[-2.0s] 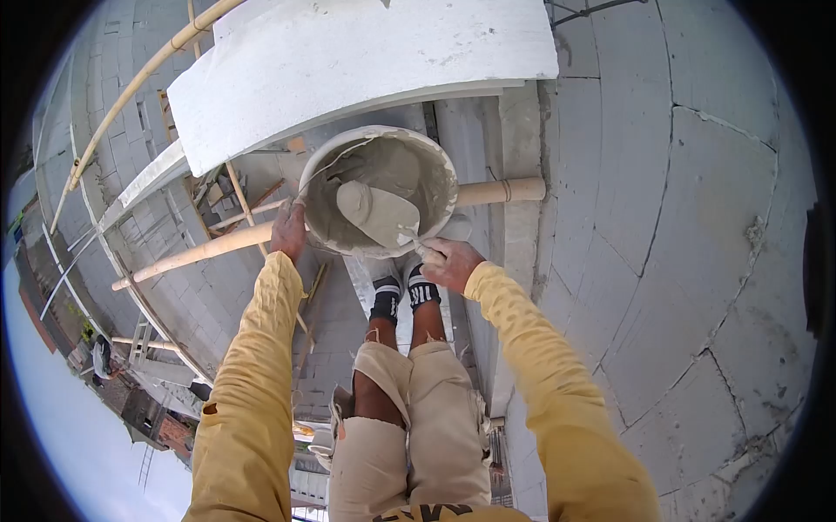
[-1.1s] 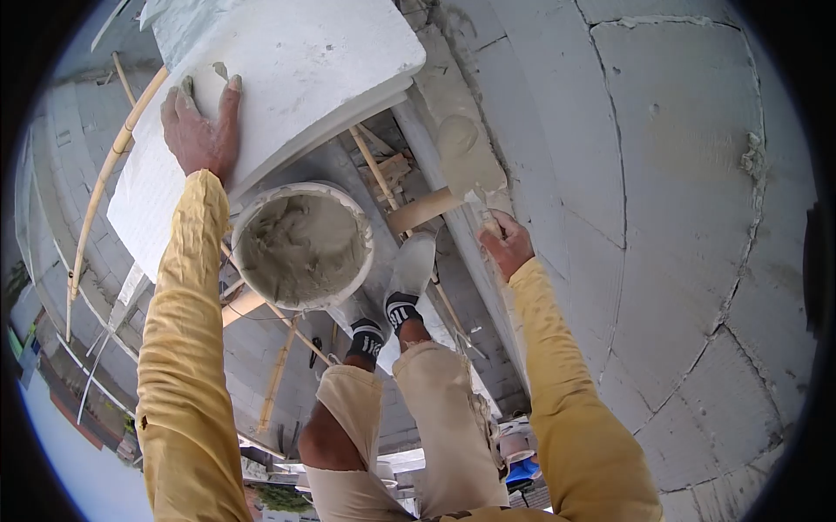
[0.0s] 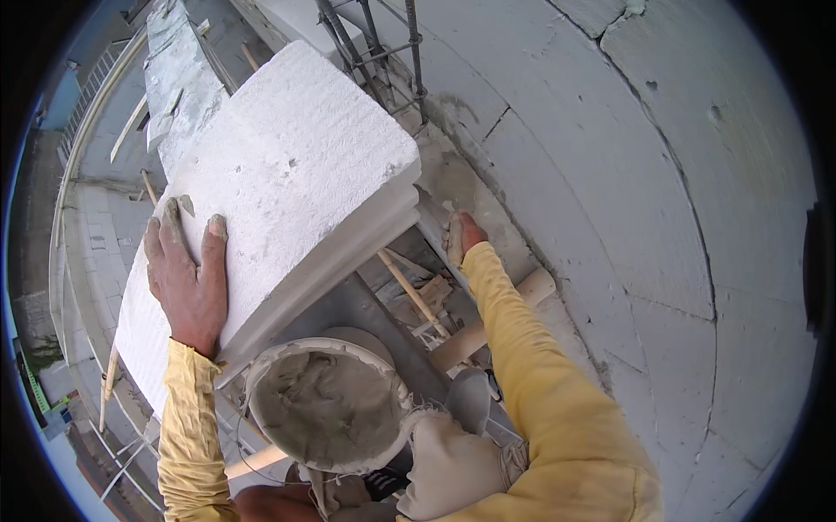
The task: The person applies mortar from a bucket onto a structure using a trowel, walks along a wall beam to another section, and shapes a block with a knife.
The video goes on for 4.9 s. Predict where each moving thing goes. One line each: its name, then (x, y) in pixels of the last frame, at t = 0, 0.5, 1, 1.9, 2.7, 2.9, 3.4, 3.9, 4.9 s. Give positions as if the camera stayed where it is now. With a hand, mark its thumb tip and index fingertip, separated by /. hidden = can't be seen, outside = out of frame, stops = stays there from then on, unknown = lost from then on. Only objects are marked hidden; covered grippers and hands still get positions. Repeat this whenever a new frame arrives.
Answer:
white mortar bucket: (328, 403) (328, 403) (328, 403) (331, 397) (362, 406) (347, 401) (327, 400) stops
wooden-handled masonry trowel: (448, 209) (450, 215) (487, 284) (352, 415) (382, 422) (414, 414) (508, 280) (492, 257) (460, 225)
left hand: (216, 225)/(168, 208) (214, 224)/(168, 210) (216, 227)/(165, 210) (241, 415)/(256, 408) (282, 410)/(280, 426) (259, 404)/(255, 428) (240, 420)/(225, 396) (215, 253)/(178, 217) (213, 249)/(179, 213)
right hand: (461, 208)/(451, 218) (452, 223)/(451, 229) (491, 291)/(485, 297) (391, 450)/(389, 420) (433, 449)/(419, 421) (478, 456)/(457, 414) (503, 306)/(522, 277) (490, 273)/(486, 272) (454, 244)/(462, 242)

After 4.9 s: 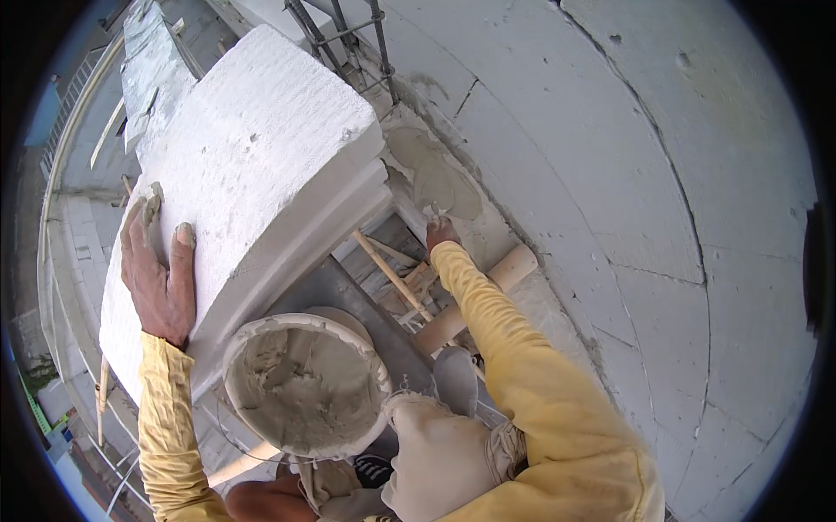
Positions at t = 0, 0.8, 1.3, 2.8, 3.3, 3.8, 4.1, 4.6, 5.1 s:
wooden-handled masonry trowel: (435, 204) (469, 286) (311, 373) (509, 286) (471, 255) (424, 208) (404, 181) (468, 240) (319, 404)
left hand: (180, 229)/(149, 197) (180, 236)/(142, 209) (176, 238)/(140, 215) (178, 229)/(149, 200) (176, 228)/(147, 203) (178, 228)/(151, 199) (178, 227)/(150, 196) (183, 228)/(148, 204) (178, 236)/(142, 212)
right hand: (430, 222)/(439, 221) (482, 337)/(476, 323) (364, 404)/(356, 384) (511, 316)/(522, 291) (455, 269)/(467, 267) (420, 212)/(414, 214) (397, 186)/(406, 185) (461, 261)/(462, 257) (392, 434)/(361, 397)

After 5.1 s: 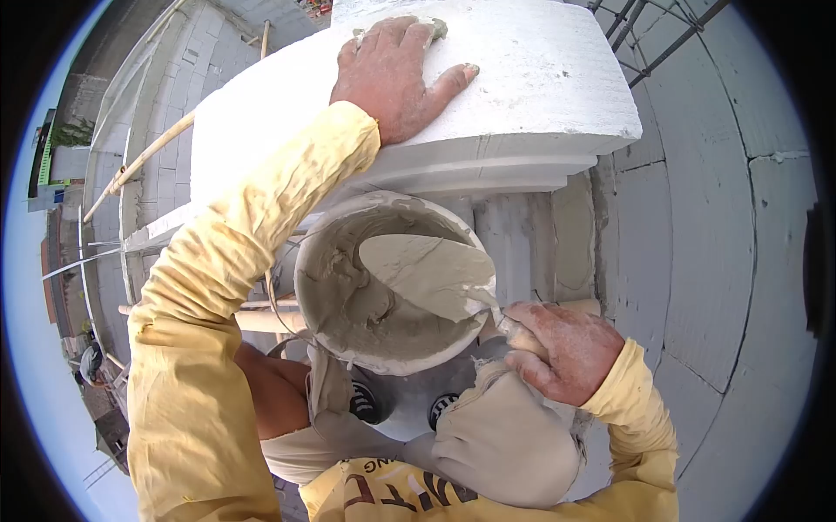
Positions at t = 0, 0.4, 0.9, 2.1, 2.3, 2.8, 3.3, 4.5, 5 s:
white mortar bucket: (392, 282) (392, 282) (392, 282) (392, 282) (392, 282) (392, 282) (392, 282) (467, 309) (471, 302)
wooden-handled masonry trowel: (464, 294) (404, 278) (416, 315) (574, 260) (576, 220) (563, 214) (580, 305) (485, 312) (506, 335)
left hand: (461, 70)/(428, 26) (444, 65)/(441, 34) (463, 72)/(430, 28) (475, 72)/(444, 25) (466, 71)/(445, 27) (470, 69)/(448, 24) (461, 70)/(432, 26) (473, 269)/(427, 257) (474, 244)/(426, 245)
right hand: (519, 357)/(514, 309) (424, 317)/(427, 304) (465, 353)/(457, 323) (564, 273)/(570, 273) (571, 229)/(560, 230) (554, 221)/(560, 226) (564, 337)/(569, 330) (514, 349)/(509, 324) (535, 386)/(532, 351)

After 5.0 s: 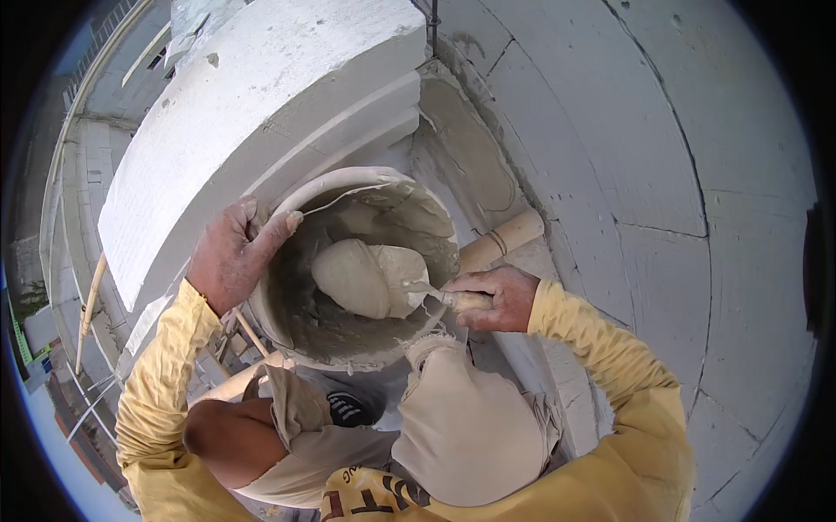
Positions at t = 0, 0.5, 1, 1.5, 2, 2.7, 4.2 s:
white mortar bucket: (353, 270) (299, 275) (288, 277) (287, 276) (285, 275) (366, 267) (311, 277)
wooden-handled masonry trowel: (408, 286) (552, 304) (546, 303) (518, 284) (523, 325) (494, 259) (486, 233)
left hand: (292, 218)/(260, 242) (219, 237)/(224, 250) (212, 245)/(215, 259) (213, 238)/(221, 246) (211, 243)/(215, 264) (313, 218)/(279, 242) (223, 252)/(223, 281)
right hand: (464, 323)/(448, 289) (558, 360)/(567, 333) (530, 327)/(545, 322) (508, 299)/(515, 302) (512, 334)/(506, 336) (517, 317)/(526, 284) (489, 242)/(478, 244)

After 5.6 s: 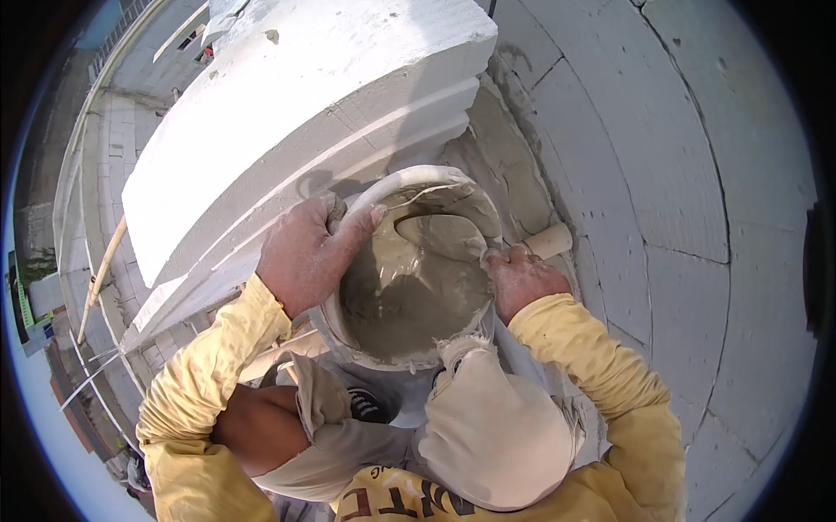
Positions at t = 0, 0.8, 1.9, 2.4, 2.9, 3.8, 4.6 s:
white mortar bucket: (409, 268) (393, 266) (374, 263) (350, 281) (337, 306) stops
wooden-handled masonry trowel: (468, 245) (584, 325) (547, 329) (543, 271) (370, 303) stops
left hand: (375, 213)/(335, 241) (284, 215)/(291, 224) (270, 223)/(268, 254) (266, 271)/(265, 294) (240, 443)/(224, 418) unknown
right hand: (498, 282)/(499, 255) (569, 361)/(589, 341) (540, 333)/(536, 337) (549, 341)/(562, 311) (356, 419)/(372, 367) outside unknown

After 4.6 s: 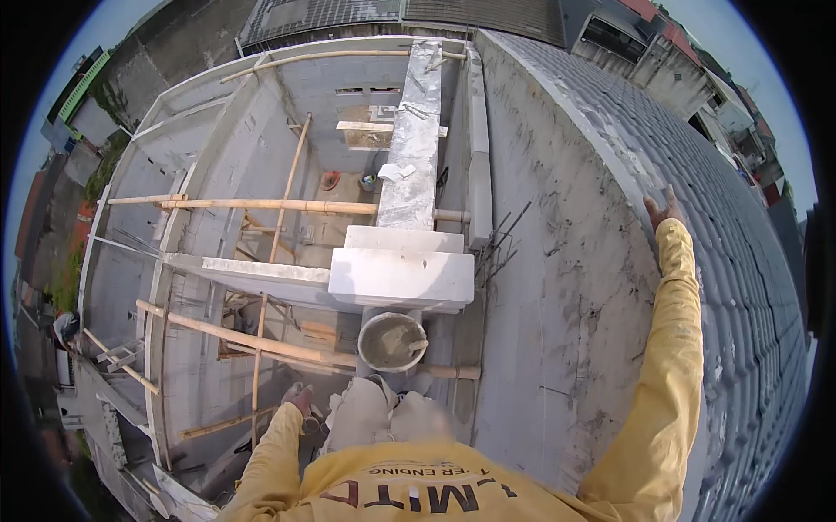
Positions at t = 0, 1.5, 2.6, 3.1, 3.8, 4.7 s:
white mortar bucket: (392, 343) (388, 330) (340, 426) (382, 447) hidden hidden
wooden-handled masonry trowel: (410, 347) (410, 347) (351, 416) hidden hidden hidden
left hand: (310, 388)/(302, 384) (394, 330)/(388, 337) (337, 432)/(337, 444) (372, 450)/(381, 456) (314, 359)/(305, 352) (295, 275)/(289, 265)
right hand: (650, 190)/(669, 182) (663, 232)/(680, 222) (646, 215)/(661, 206) (623, 198)/(638, 188) (636, 226)/(656, 210) (630, 223)/(650, 196)

